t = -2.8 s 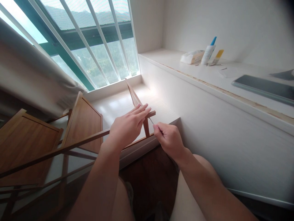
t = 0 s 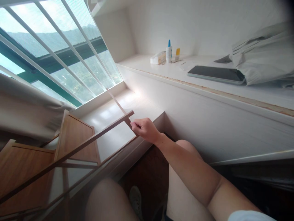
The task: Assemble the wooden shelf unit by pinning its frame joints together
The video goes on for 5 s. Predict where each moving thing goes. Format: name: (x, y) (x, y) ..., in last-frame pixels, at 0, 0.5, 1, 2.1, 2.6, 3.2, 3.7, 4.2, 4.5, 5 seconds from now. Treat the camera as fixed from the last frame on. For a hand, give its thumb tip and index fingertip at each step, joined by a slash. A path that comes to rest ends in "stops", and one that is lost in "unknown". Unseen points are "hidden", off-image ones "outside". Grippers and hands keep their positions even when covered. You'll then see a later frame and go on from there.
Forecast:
right hand: (132, 125)/(141, 130) (133, 122)/(141, 128) (132, 122)/(137, 128) (132, 123)/(138, 130) (134, 123)/(140, 131) (135, 122)/(141, 130) (136, 121)/(140, 129) (134, 122)/(139, 130) (136, 121)/(142, 129) (135, 118)/(139, 130)

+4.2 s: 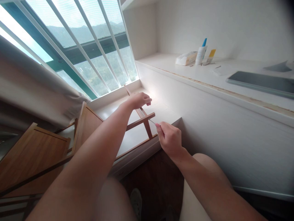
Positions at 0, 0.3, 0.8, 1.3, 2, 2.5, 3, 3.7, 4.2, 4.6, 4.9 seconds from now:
right hand: (157, 126)/(161, 136) (158, 125)/(164, 136) (159, 122)/(162, 136) (159, 121)/(163, 134) (154, 125)/(161, 135) (155, 125)/(162, 136) (157, 122)/(159, 137) (158, 119)/(163, 133) (156, 123)/(162, 133) (157, 120)/(162, 133) (163, 119)/(161, 131)

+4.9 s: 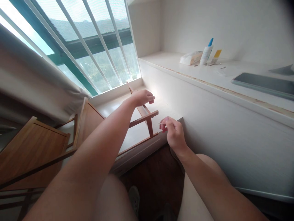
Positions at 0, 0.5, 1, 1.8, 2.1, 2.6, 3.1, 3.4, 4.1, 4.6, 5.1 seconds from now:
right hand: (167, 117)/(164, 129) (158, 125)/(160, 134) (160, 128)/(157, 127) (161, 129)/(163, 132) (163, 125)/(170, 132) (162, 123)/(166, 132) (161, 124)/(164, 133) (160, 125)/(161, 132) (161, 125)/(164, 134) (159, 125)/(161, 139) (161, 122)/(164, 132)

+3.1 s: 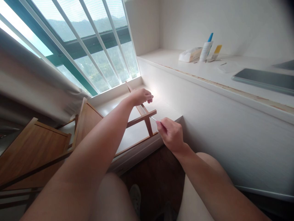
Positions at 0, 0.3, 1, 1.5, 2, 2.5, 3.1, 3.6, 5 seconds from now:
right hand: (158, 124)/(162, 132) (157, 125)/(159, 132) (158, 124)/(162, 134) (156, 124)/(159, 138) (158, 122)/(162, 131) (159, 121)/(161, 135) (157, 123)/(160, 132) (157, 120)/(160, 135) (156, 126)/(164, 134)

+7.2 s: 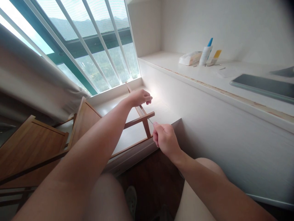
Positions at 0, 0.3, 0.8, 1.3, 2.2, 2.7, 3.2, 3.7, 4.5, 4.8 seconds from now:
right hand: (155, 122)/(156, 141) (154, 124)/(155, 140) (155, 125)/(160, 140) (155, 126)/(161, 135) (155, 125)/(162, 135) (154, 125)/(158, 135) (154, 122)/(160, 136) (154, 124)/(160, 140) (153, 126)/(159, 137) (152, 127)/(159, 136)

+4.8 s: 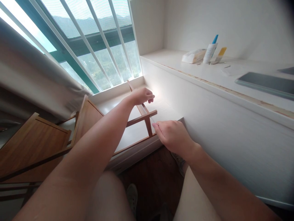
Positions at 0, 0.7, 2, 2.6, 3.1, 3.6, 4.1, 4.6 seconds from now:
right hand: (155, 125)/(161, 134) (156, 123)/(164, 135) (157, 123)/(164, 138) (158, 126)/(166, 143) (157, 125)/(166, 139) stops

